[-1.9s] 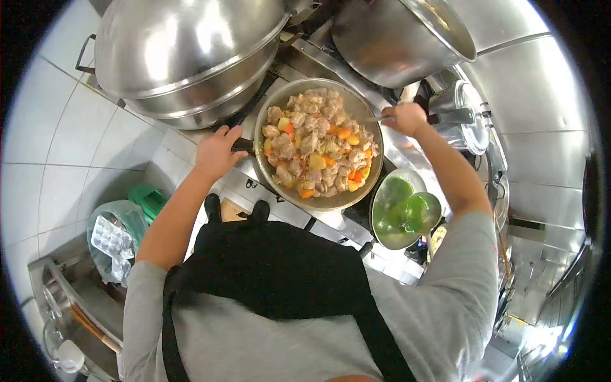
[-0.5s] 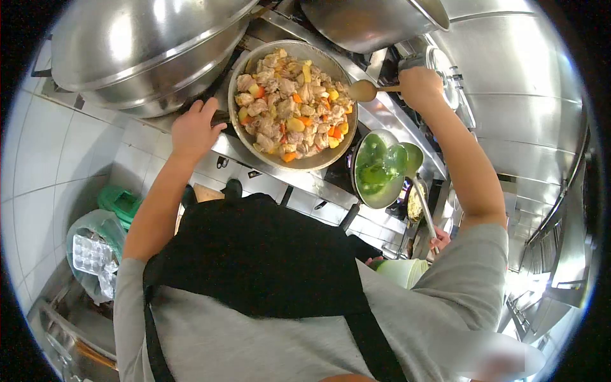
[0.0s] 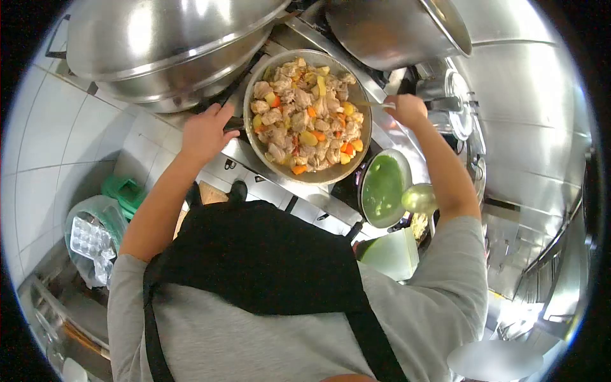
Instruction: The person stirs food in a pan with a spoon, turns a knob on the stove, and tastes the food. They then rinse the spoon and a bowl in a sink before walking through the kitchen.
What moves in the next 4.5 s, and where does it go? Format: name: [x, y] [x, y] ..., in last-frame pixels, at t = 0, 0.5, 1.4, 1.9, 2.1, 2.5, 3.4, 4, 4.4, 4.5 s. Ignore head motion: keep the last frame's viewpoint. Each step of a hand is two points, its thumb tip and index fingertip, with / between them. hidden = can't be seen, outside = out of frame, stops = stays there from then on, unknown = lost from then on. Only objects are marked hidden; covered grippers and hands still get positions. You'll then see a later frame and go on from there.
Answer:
long metal spoon: [376, 105] [374, 106] [329, 51] [353, 78] [364, 72] [319, 38] [354, 85] [364, 147] [325, 181] [318, 171]
left hand: [235, 134]/[228, 111] [235, 135]/[227, 111] [233, 135]/[230, 116] [235, 134]/[228, 114] [234, 134]/[227, 114] [234, 132]/[228, 114] [232, 133]/[228, 113] [237, 134]/[224, 123] [237, 138]/[234, 121] [238, 144]/[237, 126]
right hand: [387, 112]/[388, 106] [395, 113]/[397, 104] [359, 47]/[353, 46] [391, 87]/[377, 81] [401, 85]/[390, 77] [347, 36]/[344, 36] [405, 116]/[392, 95] [379, 166]/[382, 161] [332, 194]/[338, 192] [318, 187]/[326, 185]

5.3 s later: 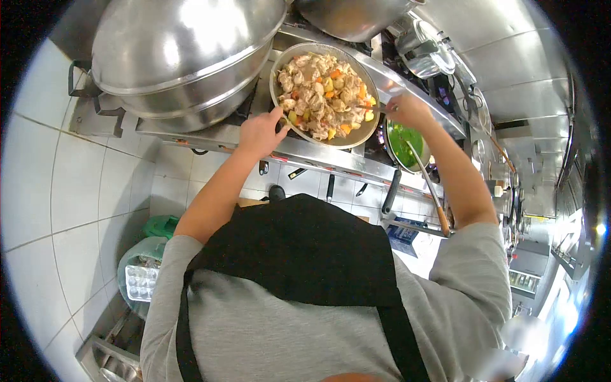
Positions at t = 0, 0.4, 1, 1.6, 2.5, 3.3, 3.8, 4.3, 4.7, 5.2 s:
long metal spoon: [375, 108] [391, 80] [382, 71] [376, 75] [344, 64] [381, 63] [350, 36] [349, 67] [373, 60] [395, 60]
left hand: [287, 129]/[277, 117] [286, 121]/[270, 111] [282, 112]/[269, 109] [282, 110]/[268, 108] [284, 117]/[267, 109] stops
right hand: [391, 118]/[392, 111] [418, 76]/[418, 76] [398, 70]/[401, 68] [393, 75]/[395, 68] [375, 61]/[364, 54] [414, 71]/[407, 65] [378, 35]/[372, 35] [360, 65]/[360, 61] [389, 61]/[390, 57] [430, 62]/[425, 54]

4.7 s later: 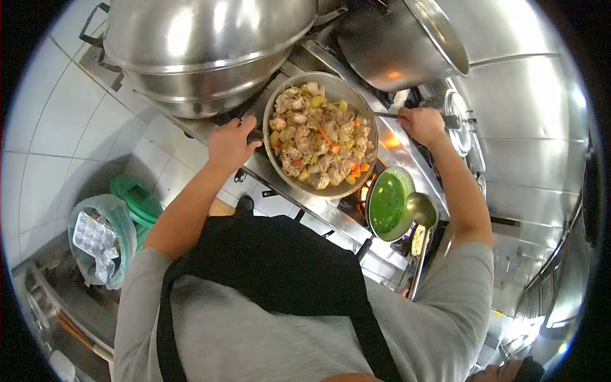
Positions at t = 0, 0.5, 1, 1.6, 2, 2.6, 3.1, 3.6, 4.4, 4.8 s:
long metal spoon: [384, 115] [404, 125] [363, 178] [349, 170] [342, 166] [376, 141] [394, 162] [381, 151] [397, 130] [397, 122]
left hand: [258, 144]/[250, 125] [259, 144]/[247, 127] [259, 157]/[257, 138] [258, 162]/[256, 152] [257, 158]/[255, 147] [258, 159]/[256, 143] [258, 147]/[254, 131] [257, 143]/[252, 132] [260, 142]/[251, 131] [261, 150]/[258, 128]
right hand: [400, 121]/[404, 118] [442, 141]/[440, 130] [384, 181]/[382, 175] [315, 171]/[324, 175] [341, 180]/[350, 183] [411, 141]/[413, 140] [413, 149]/[416, 147] [387, 160]/[394, 153] [416, 142]/[423, 134] [430, 128]/[438, 125]

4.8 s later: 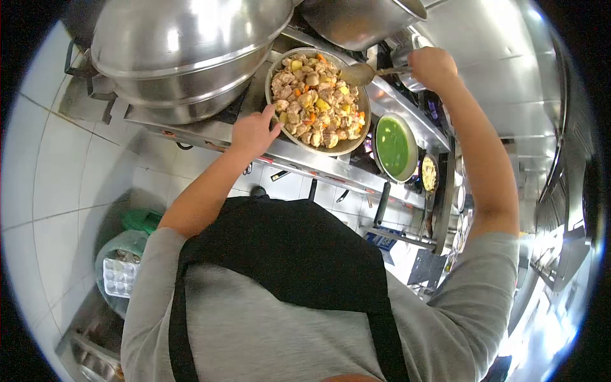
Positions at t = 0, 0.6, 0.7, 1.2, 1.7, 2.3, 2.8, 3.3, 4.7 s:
long metal spoon: [387, 72] [341, 129] [332, 133] [331, 129] [356, 109] [360, 74] [342, 51] [298, 98] [338, 97]
left hand: [280, 125]/[270, 108] [288, 143]/[285, 126] [288, 143]/[285, 127] [288, 144]/[282, 134] [282, 140]/[278, 127] [279, 137]/[274, 119] [278, 137]/[272, 121] [279, 138]/[274, 124] [277, 135]/[271, 118]
right hand: [414, 70]/[419, 66] [359, 129]/[366, 128] [349, 140]/[351, 139] [337, 140]/[340, 139] [374, 120]/[381, 119] [395, 85]/[393, 82] [362, 56]/[365, 55] [319, 112]/[319, 107] [362, 111]/[354, 104]

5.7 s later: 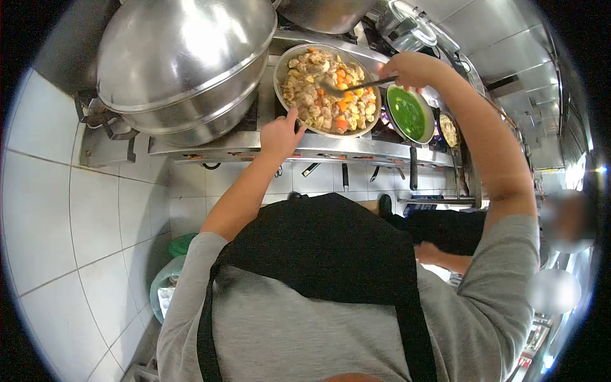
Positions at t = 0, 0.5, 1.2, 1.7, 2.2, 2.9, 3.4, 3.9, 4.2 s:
long metal spoon: [363, 86] [341, 122] [358, 90] [394, 82] [396, 80] [366, 85] [380, 70] [366, 47] [364, 40]
left hand: [304, 129]/[293, 115] [307, 132]/[298, 120] [307, 132]/[298, 119] [300, 124]/[286, 113] [297, 117]/[285, 114] [294, 113]/[281, 112] [296, 113]/[281, 113] [296, 115]/[278, 113] [298, 119]/[279, 112]
right hand: [402, 83]/[384, 78] [367, 129]/[364, 128] [383, 87]/[382, 86] [412, 67]/[408, 61] [403, 64]/[403, 60] [373, 89]/[376, 82] [392, 72]/[393, 63] [391, 39]/[389, 39] [392, 33]/[383, 33]

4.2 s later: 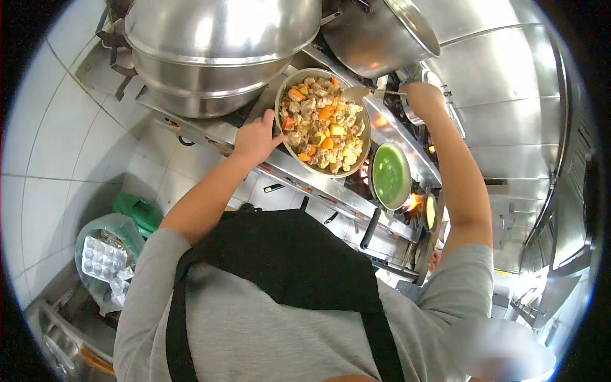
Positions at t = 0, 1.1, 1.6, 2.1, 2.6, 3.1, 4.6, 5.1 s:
long metal spoon: [382, 92] [375, 113] [395, 127] [359, 192] [322, 171] [325, 164] [362, 123] [344, 177]
left hand: [283, 136]/[268, 121] [288, 127]/[275, 111] [283, 132]/[271, 116] [285, 145]/[280, 125] [290, 158]/[289, 144] [289, 158]/[287, 143] [280, 148]/[277, 129] [280, 151]/[277, 132]
right hand: [411, 97]/[403, 94] [390, 117]/[390, 115] [415, 157]/[408, 143] [369, 226]/[368, 210] [321, 199]/[320, 187] [331, 172]/[329, 169] [361, 133]/[361, 126] [344, 199]/[348, 189]

